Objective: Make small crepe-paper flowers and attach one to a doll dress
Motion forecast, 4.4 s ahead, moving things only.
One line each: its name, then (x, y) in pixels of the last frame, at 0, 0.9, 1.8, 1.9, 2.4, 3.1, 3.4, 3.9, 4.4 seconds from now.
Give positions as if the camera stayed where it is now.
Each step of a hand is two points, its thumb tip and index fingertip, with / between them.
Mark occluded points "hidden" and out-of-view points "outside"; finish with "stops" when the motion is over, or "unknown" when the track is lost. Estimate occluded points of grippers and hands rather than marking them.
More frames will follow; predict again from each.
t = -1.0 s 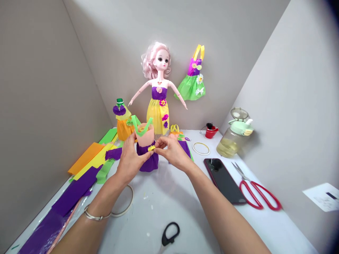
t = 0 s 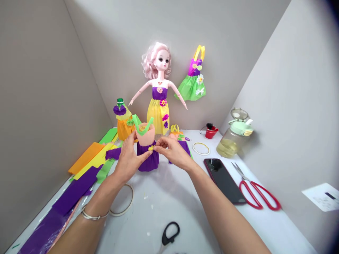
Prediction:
left hand: (152, 150)/(139, 131) (168, 192)/(165, 195) (132, 172)/(128, 155) (139, 163)/(130, 145) (153, 152)/(139, 131) (155, 150)/(141, 130) (153, 147)/(142, 132) (150, 145)/(141, 132) (152, 150)/(141, 133)
right hand: (155, 147)/(158, 150) (144, 207)/(139, 189) (164, 186)/(161, 190) (163, 171)/(161, 174) (156, 150)/(158, 146) (156, 150)/(157, 142) (153, 146)/(155, 142) (154, 144)/(155, 142) (152, 150)/(153, 143)

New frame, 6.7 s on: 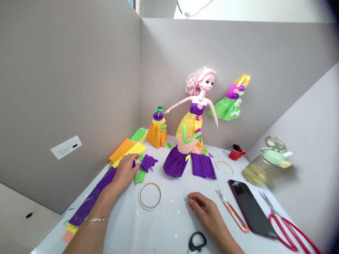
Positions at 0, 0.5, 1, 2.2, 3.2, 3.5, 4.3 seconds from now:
purple crepe paper piece: (148, 163) (144, 156) (188, 192) (197, 170) (213, 208) (208, 214) (194, 215)
green crepe paper strip: (140, 176) (141, 178) (161, 185) (181, 189) (146, 166) (145, 162) (137, 168)
gold metal bangle: (150, 196) (150, 196) (150, 196) (150, 196) (150, 196) (148, 164) (146, 161)
left hand: (139, 164)/(140, 157) (141, 161)/(142, 152) (178, 200)/(183, 201) (171, 198)/(169, 187) (150, 185)/(148, 167) (150, 183)/(151, 175) (196, 218)/(196, 212)
right hand: (190, 200)/(188, 201) (189, 201)/(187, 202) (193, 200)/(185, 199) (195, 168)/(195, 166) (211, 200)/(207, 196) (205, 203)/(203, 201) (199, 201)/(197, 200)

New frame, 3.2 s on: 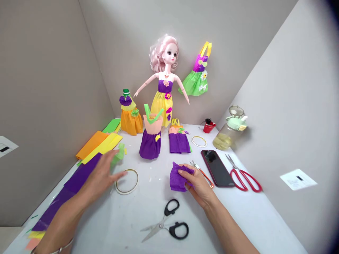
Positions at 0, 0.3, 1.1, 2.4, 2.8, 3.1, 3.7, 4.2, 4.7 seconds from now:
purple crepe paper piece: (180, 177) (175, 183) (162, 187) (138, 161) (138, 159) (143, 166) (145, 170) (144, 170) (142, 171)
green crepe paper strip: (119, 155) (117, 151) (110, 158) stops
gold metal bangle: (127, 181) (122, 153) (120, 150) stops
black-handled scissors: (166, 223) (166, 223) (166, 223) (165, 196) (173, 183) (163, 186) (163, 188) (160, 189) (159, 189)
left hand: (124, 172)/(121, 155) (125, 170)/(126, 162) (164, 189)/(167, 184) (143, 166)/(144, 166) (141, 165)/(139, 168) (146, 170)/(149, 170) (150, 175)/(152, 176) (150, 174)/(153, 174) (146, 171)/(151, 173)
right hand: (178, 171)/(178, 168) (173, 175)/(173, 173) (169, 174)/(168, 174) (179, 207)/(166, 195) (172, 198)/(169, 180) (161, 202)/(160, 187) (158, 204)/(158, 188) (156, 200)/(152, 186) (156, 200)/(151, 187)

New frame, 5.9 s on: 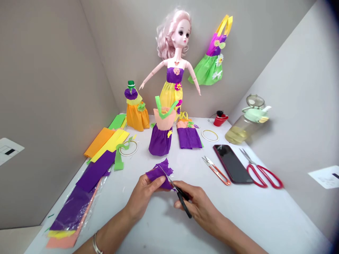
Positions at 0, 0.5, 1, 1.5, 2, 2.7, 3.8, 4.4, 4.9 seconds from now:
purple crepe paper piece: (160, 174) (160, 175) (162, 179) (163, 180) (158, 181) (162, 191) (162, 191) (163, 190) (165, 193)
black-handled scissors: (177, 191) (176, 189) (176, 192) (176, 191) (188, 192) (188, 197) (189, 197) (188, 196) (184, 198)
left hand: (165, 177)/(169, 179) (162, 172)/(164, 172) (165, 177)/(166, 179) (166, 177)/(167, 181) (163, 175)/(161, 177) (172, 188)/(167, 189) (172, 191)/(167, 190) (169, 186)/(168, 189) (171, 190)/(172, 189)
right hand: (171, 202)/(172, 198) (172, 200)/(171, 197) (170, 205)/(172, 199) (172, 200)/(171, 198) (187, 208)/(184, 193) (189, 218)/(184, 197) (189, 204)/(185, 204) (186, 215)/(181, 201) (182, 221)/(179, 201)

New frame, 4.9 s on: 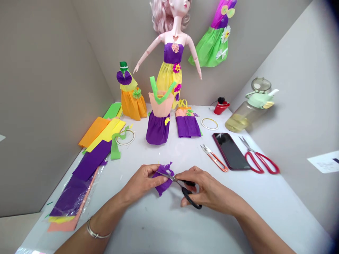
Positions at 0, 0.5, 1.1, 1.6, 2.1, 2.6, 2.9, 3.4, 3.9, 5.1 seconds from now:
purple crepe paper piece: (163, 180) (162, 180) (162, 180) (167, 182) (162, 183) (139, 142) (146, 142) (136, 154) (141, 156) (131, 153)
black-handled scissors: (182, 185) (182, 184) (181, 182) (182, 184) (185, 177) (184, 180) (184, 183) (180, 183) (184, 171) (180, 175)
small ragged purple paper scrap: hidden hidden hidden hidden (169, 159) (166, 161) (164, 166) (162, 169) (164, 166) (164, 164)
left hand: (168, 178)/(170, 176) (168, 177)/(170, 176) (165, 170)/(163, 177) (168, 175)/(166, 180) (164, 168)/(160, 176) (141, 150)/(142, 141) (145, 153)/(140, 137) (138, 151)/(141, 147) (134, 157)/(142, 154) (162, 171)/(162, 154)
right hand: (179, 206)/(176, 188) (179, 194)/(176, 190) (177, 197)/(173, 181) (177, 197)/(174, 187) (177, 187)/(175, 174) (180, 191)/(180, 184) (182, 199)/(179, 189) (192, 188)/(176, 176) (193, 180)/(181, 166) (182, 185)/(177, 169)

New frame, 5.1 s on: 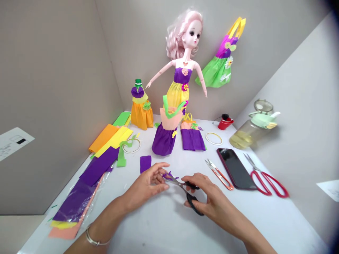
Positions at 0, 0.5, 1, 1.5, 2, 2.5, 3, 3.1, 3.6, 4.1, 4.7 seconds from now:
black-handled scissors: (185, 189) (186, 198) (188, 190) (186, 197) (188, 180) (184, 179) stops
small ragged purple paper scrap: (169, 176) (170, 180) (159, 173) (170, 182) (160, 175) (172, 192) (174, 192) (175, 194) (179, 189) (174, 184) (165, 193)
left hand: (168, 183)/(167, 165) (171, 187)/(172, 177) (156, 166)/(155, 167) (170, 184)/(170, 179) (159, 169)/(156, 167) (173, 186)/(172, 188) (174, 189)/(175, 191) (173, 191)/(176, 195) (176, 189)/(174, 189) (178, 203)/(180, 176) (160, 176)/(165, 173)
right hand: (187, 200)/(182, 182) (184, 206)/(176, 192) (188, 198)/(181, 189) (197, 205)/(182, 203) (193, 187)/(188, 176) (175, 193)/(176, 192) (173, 191)/(176, 190) (172, 190)/(177, 192) (176, 184)/(181, 187) (176, 186)/(177, 186) (172, 195)/(168, 199)

